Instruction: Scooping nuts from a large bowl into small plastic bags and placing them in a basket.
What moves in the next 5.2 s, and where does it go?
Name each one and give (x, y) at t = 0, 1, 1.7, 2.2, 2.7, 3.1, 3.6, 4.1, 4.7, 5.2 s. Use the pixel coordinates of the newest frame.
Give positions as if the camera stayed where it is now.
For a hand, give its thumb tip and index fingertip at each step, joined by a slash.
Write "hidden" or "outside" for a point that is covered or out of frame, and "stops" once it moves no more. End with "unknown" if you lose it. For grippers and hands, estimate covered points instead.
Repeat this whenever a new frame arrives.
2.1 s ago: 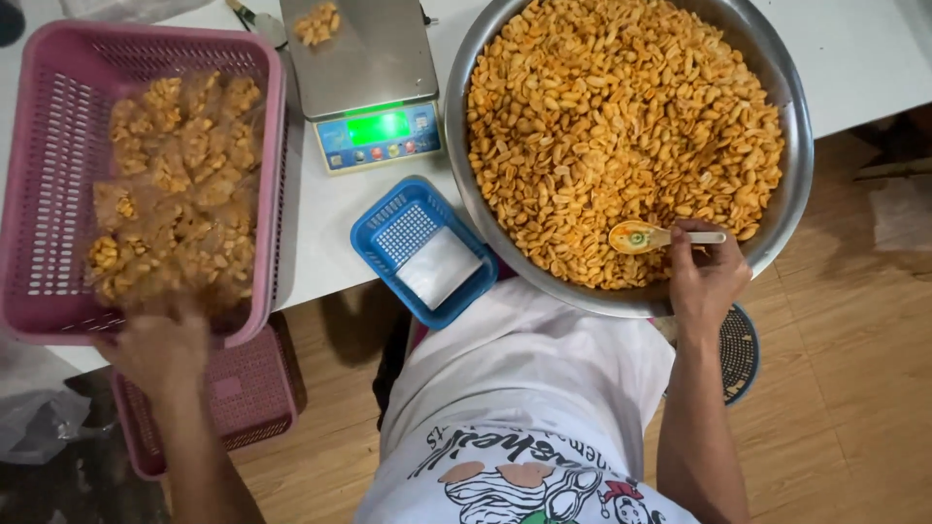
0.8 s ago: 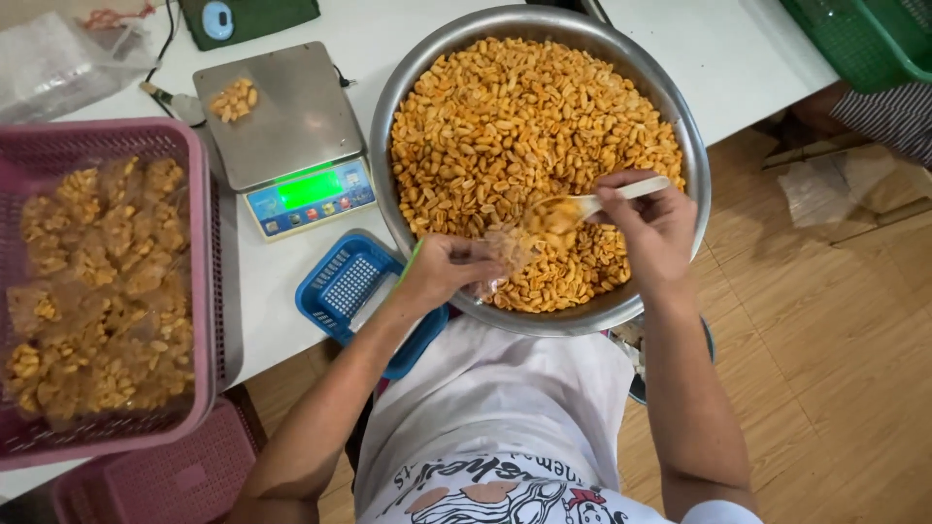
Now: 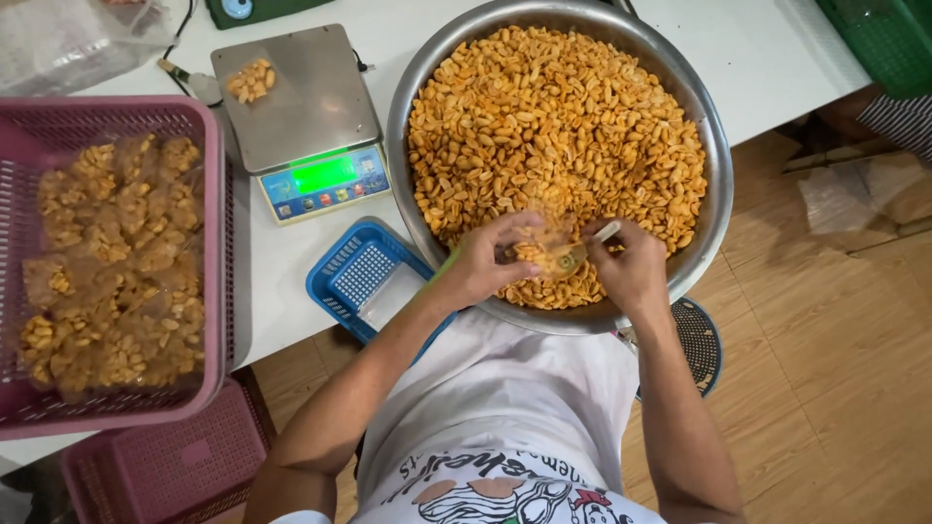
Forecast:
small cream plastic spoon: (582, 247) (613, 231) (580, 245) (619, 220) (632, 213) (631, 246) (653, 198) (606, 245) (580, 219) (636, 202)
small clear plastic bag: (250, 82) (250, 82) (292, 145) (517, 261) (535, 249) (131, 304) hidden hidden hidden hidden
small clear plastic bag: (534, 252) (358, 87) (336, 86) stops
small clear plastic bag: hidden hidden hidden hidden hidden hidden hidden (430, 247) (532, 255) (551, 242)
left hand: (543, 268)/(545, 218) (374, 77)/(367, 73) (262, 109)/(266, 119) (508, 290)/(516, 231) (531, 273)/(537, 221) (137, 285)/(130, 283) (398, 287)/(378, 285) (425, 252)/(432, 246) (537, 255)/(540, 237) (548, 268)/(557, 235)
right hand: (591, 245)/(587, 236) (634, 219)/(634, 219) (592, 236)/(590, 227) (630, 206)/(634, 200) (644, 213)/(647, 212) (646, 237)/(650, 235) (655, 192)/(652, 191) (600, 242)/(598, 232) (591, 217)/(584, 215) (654, 197)/(654, 197)

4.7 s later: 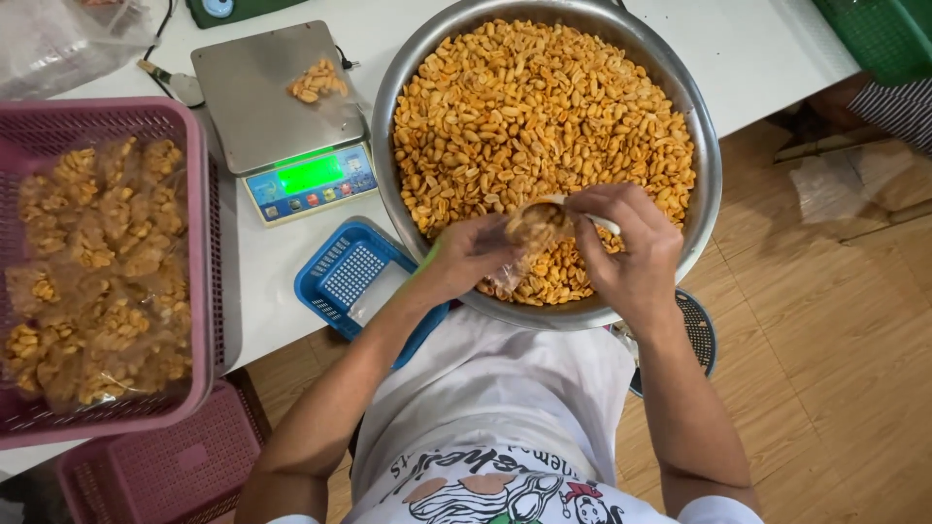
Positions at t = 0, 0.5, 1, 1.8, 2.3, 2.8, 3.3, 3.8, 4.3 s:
small cream plastic spoon: (565, 213) (620, 194) (589, 231) (611, 210) (608, 216) (632, 216) (648, 176) (587, 233) (594, 193)
small clear plastic bag: (319, 84) (319, 84) (370, 132) (460, 218) (528, 258) hidden hidden hidden hidden
small clear plastic bag: (518, 250) (538, 236) (315, 76) (237, 85) stops
small clear plastic bag: hidden hidden hidden hidden hidden hidden hidden (381, 241) (503, 247)
left hand: (524, 250)/(527, 232) (536, 263)/(545, 229) (311, 66)/(309, 58) (487, 247)/(460, 193) (522, 287)/(530, 235) (226, 241)/(236, 218) (385, 272)/(351, 258) (384, 260)/(387, 241) (513, 256)/(506, 243)
right hand: (577, 211)/(569, 209) (638, 189)/(638, 189) (601, 220)/(604, 215) (628, 198)/(628, 194) (624, 202)/(626, 200) (652, 206)/(652, 203) (658, 173)/(653, 169) (584, 231)/(582, 221) (601, 183)/(602, 178)

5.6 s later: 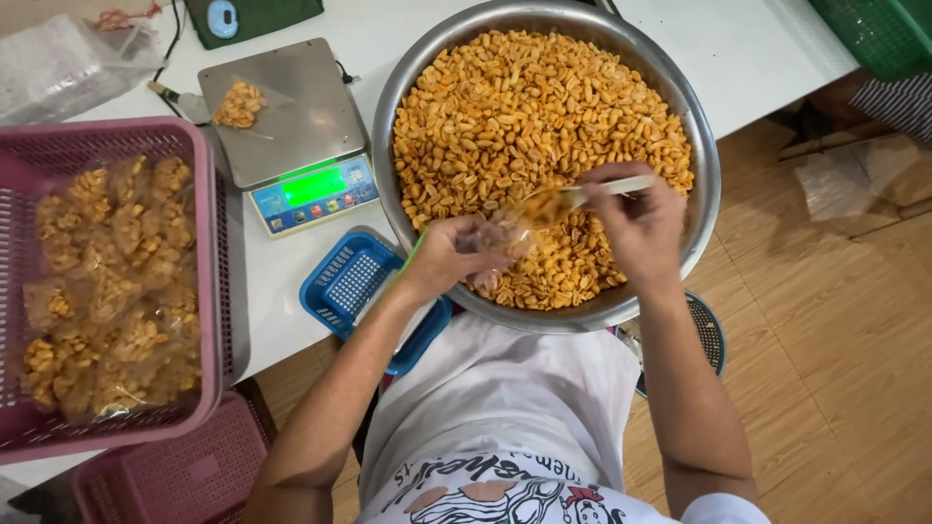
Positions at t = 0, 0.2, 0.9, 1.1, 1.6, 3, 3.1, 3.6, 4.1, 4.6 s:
small cream plastic spoon: (577, 196) (552, 212) (564, 242) (587, 214) (609, 193) (608, 241) (607, 243) (603, 205) (586, 236) (567, 210)
small clear plastic bag: (242, 105) (242, 105) (242, 105) (242, 105) (242, 105) (40, 173) (65, 193) hidden hidden hidden
small clear plastic bag: (495, 247) (518, 245) (526, 243) (510, 248) (531, 240) (312, 98) stops
small clear plastic bag: hidden hidden hidden hidden hidden hidden hidden hidden (435, 263) (520, 259)
left hand: (508, 257)/(504, 238) (529, 261)/(517, 215) (525, 262)/(527, 212) (514, 265)/(518, 218) (528, 263)/(534, 215) (15, 170)/(27, 173) (59, 216)/(50, 207) (389, 290)/(373, 293) (428, 263)/(433, 263) (527, 260)/(524, 254)
right hand: (582, 186)/(583, 178) (561, 210)/(553, 206) (577, 234)/(574, 229) (603, 206)/(601, 197) (621, 173)/(627, 169) (622, 233)/(630, 221) (620, 233)/(624, 223) (616, 207)/(614, 191) (581, 232)/(581, 224) (579, 206)/(574, 205)

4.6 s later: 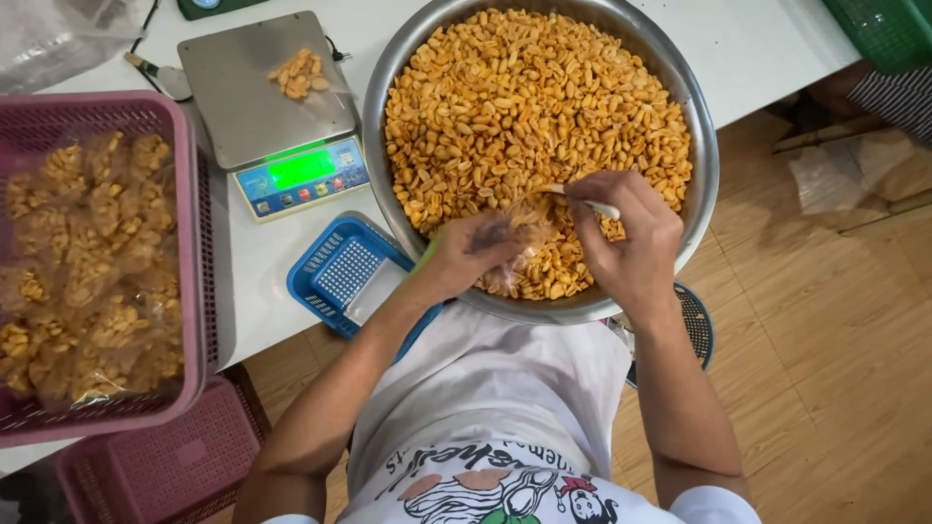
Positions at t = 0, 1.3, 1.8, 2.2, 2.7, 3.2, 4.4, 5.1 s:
small cream plastic spoon: (565, 199) (603, 235) (599, 231) (600, 183) (582, 230) (602, 185) (622, 177) (619, 223)
small clear plastic bag: (301, 76) (301, 83) (28, 183) hidden hidden hidden hidden hidden
small clear plastic bag: (514, 247) (222, 80) stops
small clear plastic bag: hidden hidden hidden hidden (365, 227) (503, 243) (534, 226) (294, 85)
left hand: (522, 250)/(519, 243) (276, 74)/(280, 78) (65, 196)/(28, 195) (387, 286)/(366, 274) (364, 243)/(375, 234) (512, 238)/(505, 235) (535, 257)/(539, 218) (278, 120)/(273, 85)
right hand: (577, 195)/(573, 194) (618, 222)/(621, 219) (619, 219)/(616, 217) (604, 176)/(600, 184) (574, 228)/(576, 221) (608, 173)/(612, 165) (641, 162)/(646, 159) (635, 212)/(638, 208)

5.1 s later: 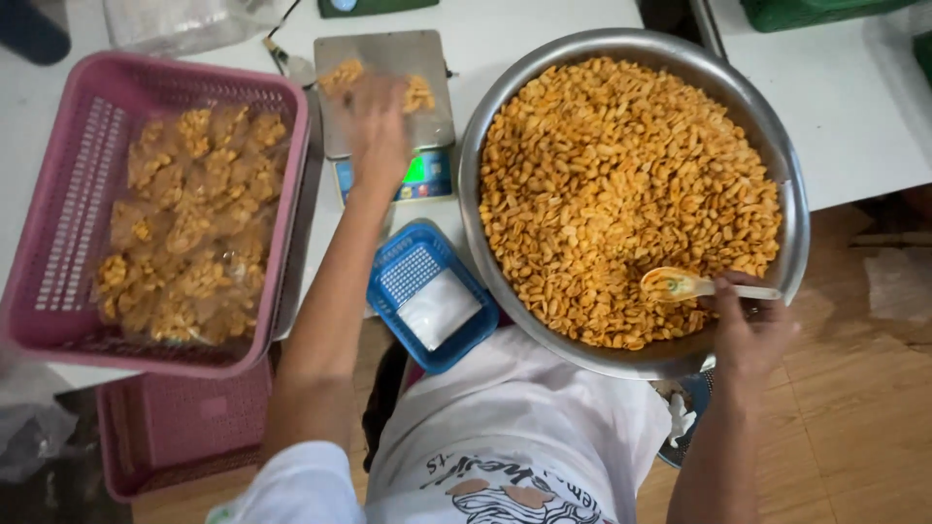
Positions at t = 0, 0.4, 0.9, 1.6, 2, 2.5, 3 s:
small cream plastic spoon: (699, 287) (664, 294) (665, 293) (665, 291) (772, 264) (644, 282) (670, 249)
small clear plastic bag: (341, 79) (382, 130) (566, 292) (173, 319) hidden hidden hidden
small clear plastic bag: hidden hidden hidden hidden hidden (498, 264) (579, 276)
left hand: (388, 121)/(393, 90) (350, 102)/(354, 106) (570, 271)/(588, 262) (191, 324)/(195, 321) (442, 286)/(421, 279) (483, 267)/(489, 255) (580, 287)/(578, 276)
right hand: (719, 279)/(723, 276) (686, 288)/(687, 283) (688, 285)/(692, 280) (687, 283)/(688, 282) (778, 263)/(776, 252) (639, 280)/(639, 272) (688, 241)/(686, 239)

